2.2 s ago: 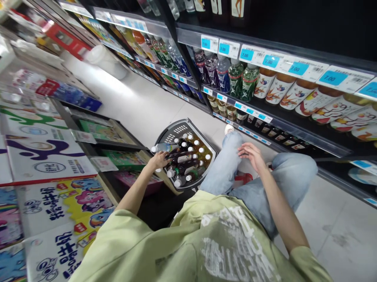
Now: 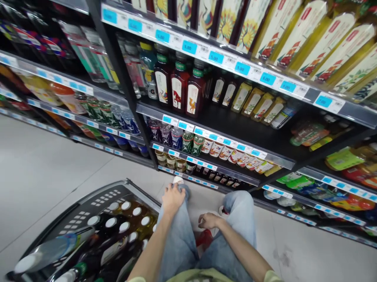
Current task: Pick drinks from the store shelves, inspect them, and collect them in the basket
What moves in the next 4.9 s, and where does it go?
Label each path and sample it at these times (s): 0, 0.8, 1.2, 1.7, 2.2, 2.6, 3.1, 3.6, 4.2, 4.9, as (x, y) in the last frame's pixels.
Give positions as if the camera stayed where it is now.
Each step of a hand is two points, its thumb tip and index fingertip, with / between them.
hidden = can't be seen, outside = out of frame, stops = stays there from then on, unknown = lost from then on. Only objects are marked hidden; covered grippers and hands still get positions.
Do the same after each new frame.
dark tea bottle with camel label: (195, 94) (195, 94) (195, 94) (195, 94) (195, 94) (193, 96) (196, 97) (192, 121) (217, 160) (214, 196)
left hand: (181, 188)/(178, 186) (171, 188)/(167, 188) (172, 187)/(168, 188) (171, 188)/(168, 188) (169, 189)/(167, 188) (169, 189)/(167, 189) (168, 191)/(167, 190) (169, 189)/(167, 189) (171, 189)/(169, 189) (178, 190)/(174, 190)
right hand: (200, 227)/(199, 225) (204, 192)/(201, 189) (226, 161)/(225, 157) (220, 127)/(228, 114) (175, 92)/(192, 72) (184, 85)/(200, 73) (186, 95)/(200, 80) (187, 123)/(186, 112) (208, 166)/(215, 160) (218, 191)/(222, 187)

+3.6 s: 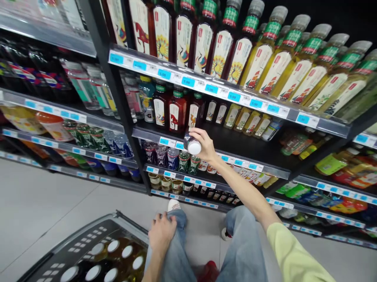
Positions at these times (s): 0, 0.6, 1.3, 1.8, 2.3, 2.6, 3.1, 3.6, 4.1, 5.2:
dark tea bottle with camel label: (193, 143) (220, 179) (218, 219) (211, 220) (211, 222) (218, 225) (223, 223) (220, 224) (220, 225) (217, 228)
left hand: (169, 216)/(167, 217) (172, 216)/(168, 217) (179, 217)/(175, 217) (197, 244)/(197, 218) (201, 250)/(197, 223) (211, 252)/(206, 222) (209, 243)/(213, 220) (209, 244)/(212, 220) (209, 244)/(211, 221) (222, 256)/(208, 237)
right hand: (189, 145)/(187, 134) (213, 186)/(220, 180) (222, 212)/(226, 206) (220, 205)/(220, 206) (228, 199)/(222, 203) (231, 198)/(224, 204) (230, 197)/(226, 204) (229, 198)/(225, 205) (229, 198)/(224, 205) (225, 199)/(221, 208)

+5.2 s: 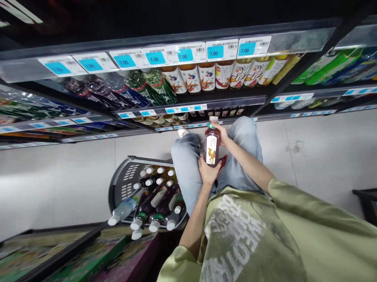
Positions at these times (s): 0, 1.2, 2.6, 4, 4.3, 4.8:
left hand: (220, 161)/(205, 153) (220, 162)/(208, 155) (214, 157)/(210, 154) (208, 158)/(214, 157) stops

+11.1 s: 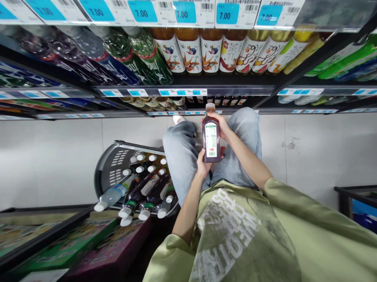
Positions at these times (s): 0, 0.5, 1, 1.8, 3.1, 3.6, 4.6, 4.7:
left hand: (204, 147)/(214, 146) (203, 147)/(214, 145) (204, 147)/(215, 146) (203, 147)/(214, 145) (203, 147)/(214, 145) (204, 147)/(214, 146) (212, 155)/(213, 147) (213, 157)/(215, 148)

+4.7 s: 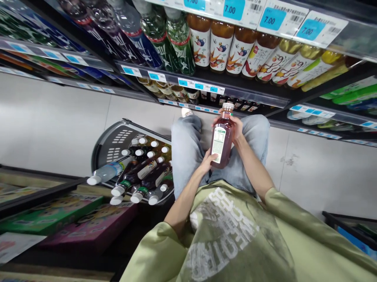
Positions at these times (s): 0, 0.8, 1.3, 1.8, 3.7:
left hand: (218, 155)/(220, 147) (219, 154)/(222, 149) (219, 152)/(221, 148) (224, 152)/(215, 140) (207, 141)/(217, 148)
right hand: (227, 113)/(221, 115) (230, 113)/(223, 114) (229, 111)/(222, 114) (225, 112)/(221, 114) (213, 117)/(215, 120)

